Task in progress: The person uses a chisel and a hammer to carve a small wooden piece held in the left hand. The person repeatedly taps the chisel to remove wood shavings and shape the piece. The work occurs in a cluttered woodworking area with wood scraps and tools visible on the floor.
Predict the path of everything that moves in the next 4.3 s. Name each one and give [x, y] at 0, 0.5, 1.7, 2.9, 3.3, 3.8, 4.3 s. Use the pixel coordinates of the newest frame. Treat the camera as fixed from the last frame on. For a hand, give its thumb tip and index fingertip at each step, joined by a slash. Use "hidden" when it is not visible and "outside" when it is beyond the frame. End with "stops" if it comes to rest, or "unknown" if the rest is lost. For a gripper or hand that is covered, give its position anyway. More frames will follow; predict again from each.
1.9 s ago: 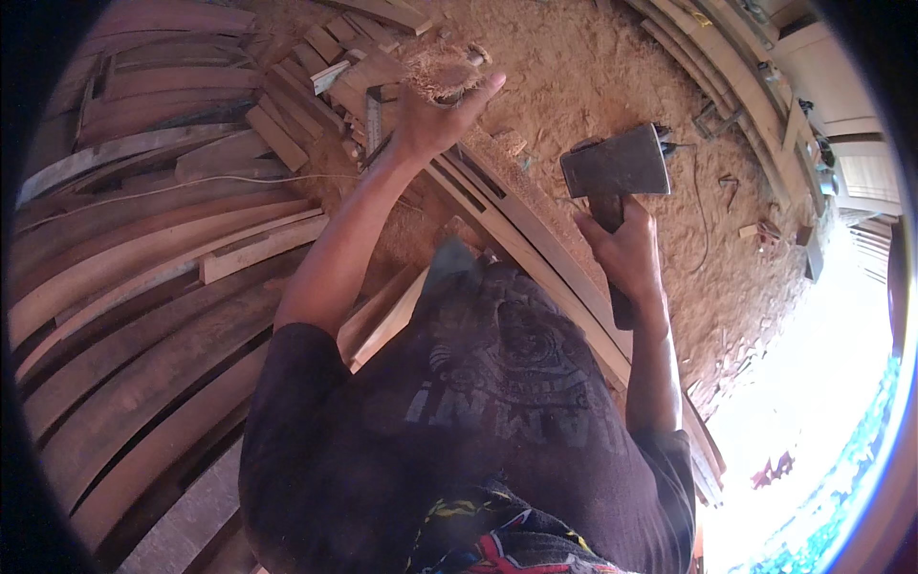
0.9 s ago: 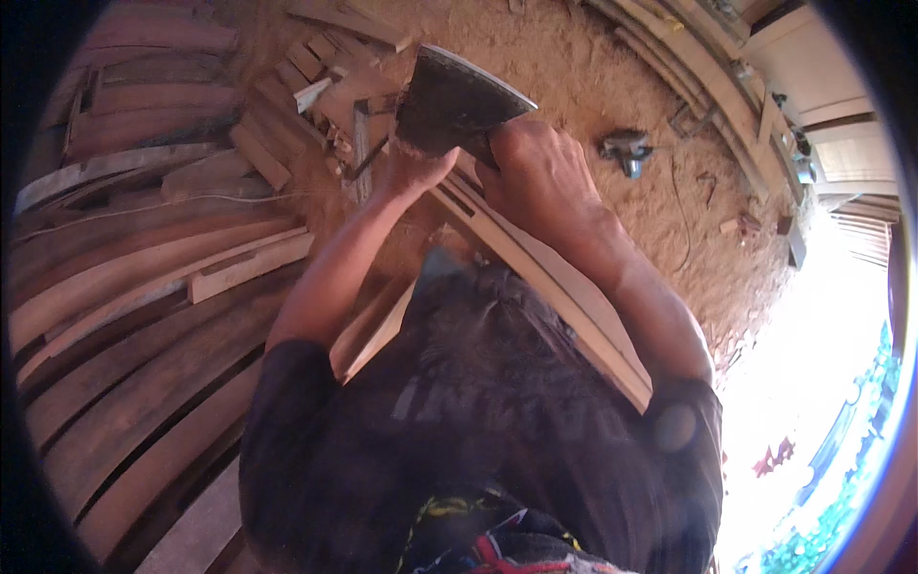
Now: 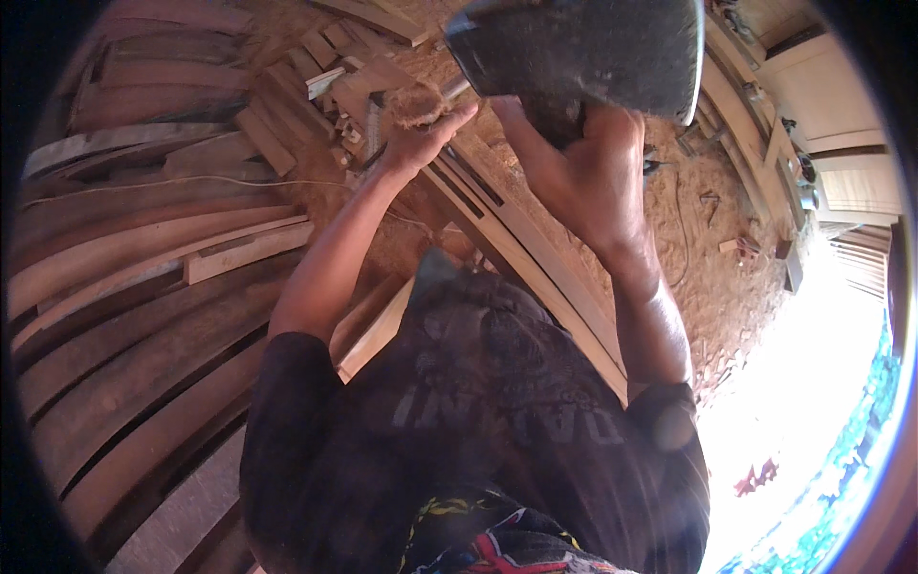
hatchet with dark steel head: [571, 72] [607, 146] [562, 71] [589, 63] [479, 53] [548, 100] [568, 109]
chisel with frayed wooden handle: [417, 112] [422, 70] [418, 108] [419, 85] [397, 100] [390, 76] [425, 96]
left hand: [464, 97]/[445, 120] [485, 61]/[459, 85] [466, 110]/[455, 100] [468, 86]/[458, 80] [442, 96]/[437, 80] [452, 77]/[439, 82] [475, 92]/[460, 102]
right hand: [508, 113]/[538, 113] [560, 170]/[583, 175] [483, 139]/[499, 130] [522, 100]/[542, 104] [491, 106]/[510, 107] [544, 143]/[553, 130] [552, 155]/[570, 149]

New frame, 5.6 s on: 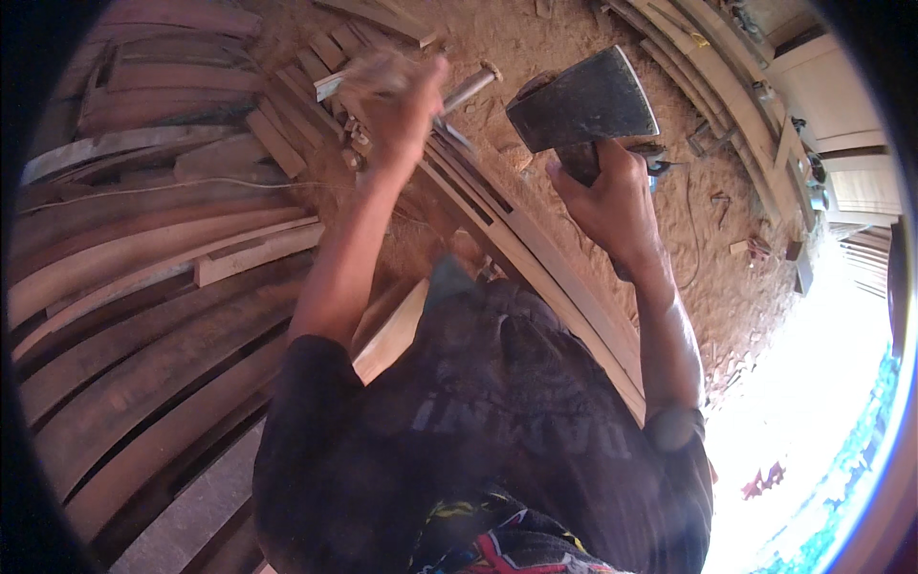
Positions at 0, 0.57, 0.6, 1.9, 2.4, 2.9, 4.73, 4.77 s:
hatchet with dark steel head: [579, 115] [571, 116] [570, 112] outside outside outside [643, 131] [644, 118]
chisel with frayed wooden handle: [387, 86] [422, 103] [418, 103] [453, 102] [447, 101] [452, 114] [456, 122] [456, 123]
left hand: [451, 70]/[438, 94] [471, 93]/[457, 107] [466, 92]/[453, 108] [491, 106]/[481, 109] [486, 105]/[475, 97] [486, 111]/[478, 111] [494, 127]/[488, 120] [496, 126]/[492, 118]
right hand: [560, 167]/[577, 159] [552, 168]/[570, 156] [553, 165]/[571, 153] [537, 92]/[549, 70] [503, 82]/[518, 60] [503, 60]/[538, 55] [590, 169]/[612, 166] [573, 165]/[596, 161]

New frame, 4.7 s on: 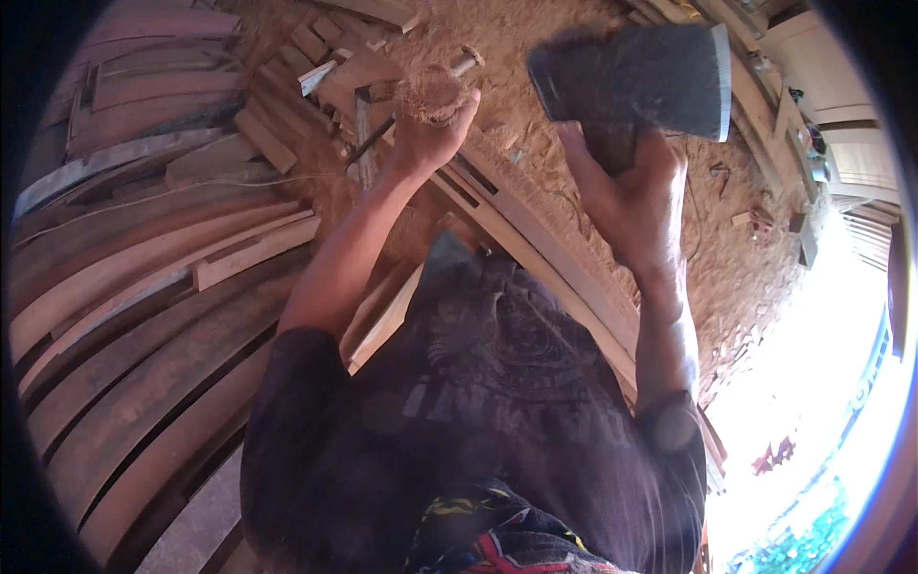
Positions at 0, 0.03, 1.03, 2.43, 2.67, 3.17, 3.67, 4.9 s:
hatchet with dark steel head: [622, 95] [623, 81] [580, 122] [587, 159] [579, 142] [457, 87] [511, 114] [500, 143]
chisel with frayed wooden handle: [432, 100] [432, 102] [410, 89] [402, 98] [408, 99] [411, 137] [398, 127] [442, 169]
left hand: [471, 102]/[465, 96] [473, 101]/[469, 94] [460, 76]/[447, 94] [454, 94]/[446, 100] [457, 96]/[448, 96] [463, 118]/[455, 98] [410, 117]/[424, 121] [494, 159]/[492, 138]
right hand: [567, 138]/[593, 134] [549, 135]/[575, 130] [569, 170]/[581, 149] [557, 196]/[578, 182] [551, 185]/[576, 174] [485, 142]/[501, 125] [516, 172]/[528, 156] [523, 207]/[542, 204]

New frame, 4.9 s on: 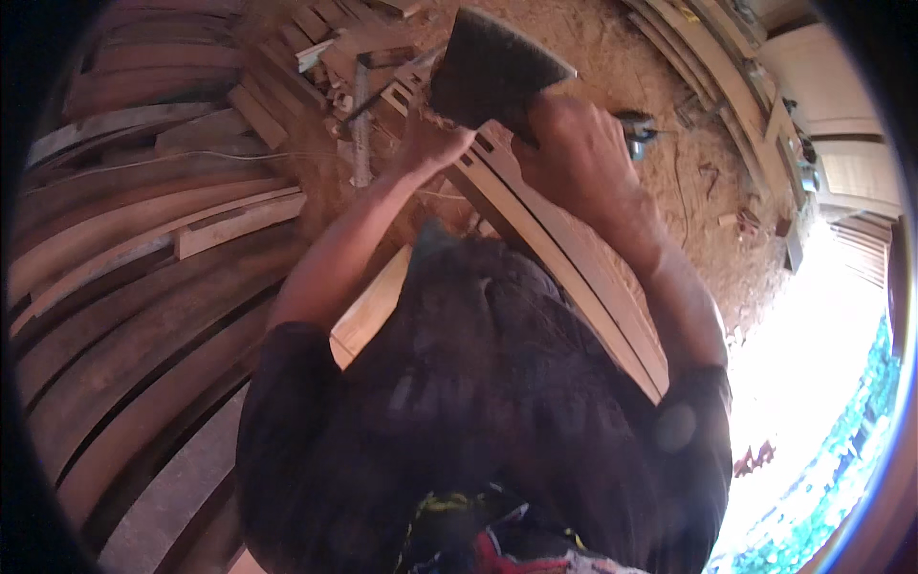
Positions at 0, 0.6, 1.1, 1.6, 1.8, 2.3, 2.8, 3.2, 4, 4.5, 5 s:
hatchet with dark steel head: [493, 83] [521, 62] [582, 101] [503, 56] [487, 116] [487, 119] [543, 107] [596, 168] [471, 99] [572, 64] [582, 5]
chisel with frayed wooden handle: [433, 118] [391, 75] [442, 84] [447, 124] [435, 142] [439, 145] [389, 89] [388, 75] [424, 143] [403, 51] [421, 65]
left hand: [486, 110]/[484, 91] [434, 68]/[429, 70] [487, 84]/[474, 85] [479, 122]/[483, 106] [484, 123]/[481, 109] [487, 133]/[482, 109] [445, 90]/[433, 93] [455, 59]/[433, 84] [466, 104]/[461, 87] [453, 50]/[437, 59] [464, 68]/[455, 63]
right hand: [514, 145]/[533, 144] [525, 121]/[541, 112] [555, 148]/[579, 139] [514, 124]/[530, 111] [505, 159]/[517, 144] [517, 167]/[528, 154] [524, 166]/[546, 148] [554, 198]/[576, 191] [492, 156]/[515, 144] [531, 104]/[553, 93] [499, 65]/[522, 47]

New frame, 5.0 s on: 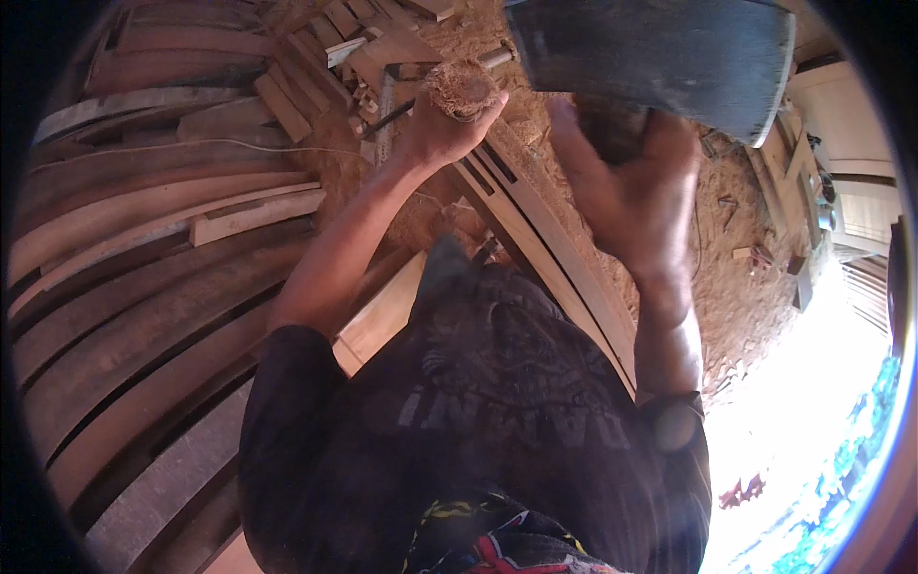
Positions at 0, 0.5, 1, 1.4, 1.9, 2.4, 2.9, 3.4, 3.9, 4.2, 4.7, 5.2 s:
hatchet with dark steel head: [638, 69] [487, 101] [642, 71] [597, 83] [616, 23] [559, 21] [599, 24] [498, 54] [458, 75] [516, 56] [451, 88] [457, 83]
chisel with frayed wooden handle: [459, 95] [427, 123] [422, 69] [433, 70] [440, 74] [424, 98] [416, 63] [439, 105] [423, 126] [437, 112] [428, 132] [430, 127]
left hand: [503, 103]/[493, 95] [482, 112]/[480, 104] [479, 71]/[463, 88] [480, 80]/[464, 82] [478, 81]/[469, 76] [464, 102]/[457, 85] [470, 70]/[459, 81] [481, 97]/[473, 88] [466, 105]/[462, 93] [470, 108]/[466, 99] [476, 120]/[467, 104] [474, 122]/[468, 116]
right hand: [544, 125]/[569, 104] [509, 154]/[530, 139] [571, 113]/[598, 109] [558, 137]/[582, 127] [544, 70]/[577, 55] [476, 102]/[508, 74] [540, 85]/[565, 76] [503, 118]/[520, 99] [490, 142]/[503, 127] [491, 141]/[507, 119] [494, 137]/[496, 107] [494, 123]/[515, 115]

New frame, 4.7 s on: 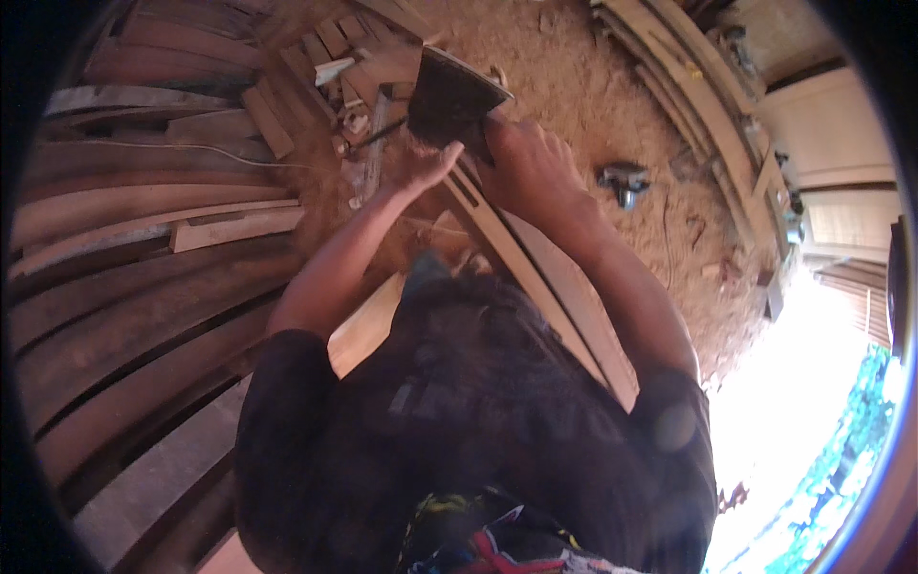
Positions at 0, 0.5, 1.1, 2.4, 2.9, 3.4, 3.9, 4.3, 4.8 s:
hatchet with dark steel head: [453, 103] [461, 98] [553, 142] [470, 90] [531, 128] [625, 100] [576, 106] [595, 97] [470, 146]
chisel with frayed wooden handle: [422, 146] [422, 143] [409, 116] [436, 150] [393, 115] [442, 141] [394, 99] [444, 134] [431, 176]
left hand: [467, 137]/[460, 122] [464, 140]/[458, 134] [451, 119]/[438, 122] [469, 144]/[463, 133] [429, 102]/[425, 113] [478, 142]/[466, 139] [452, 101]/[440, 117] [484, 137]/[469, 114] [471, 161]/[467, 146]
right hand: [489, 149]/[492, 123] [493, 135]/[510, 129] [537, 200]/[547, 184] [503, 151]/[509, 134] [536, 182]/[542, 162] [551, 159]/[572, 156] [550, 166]/[572, 149] [532, 155]/[557, 145] [504, 176]/[519, 167]

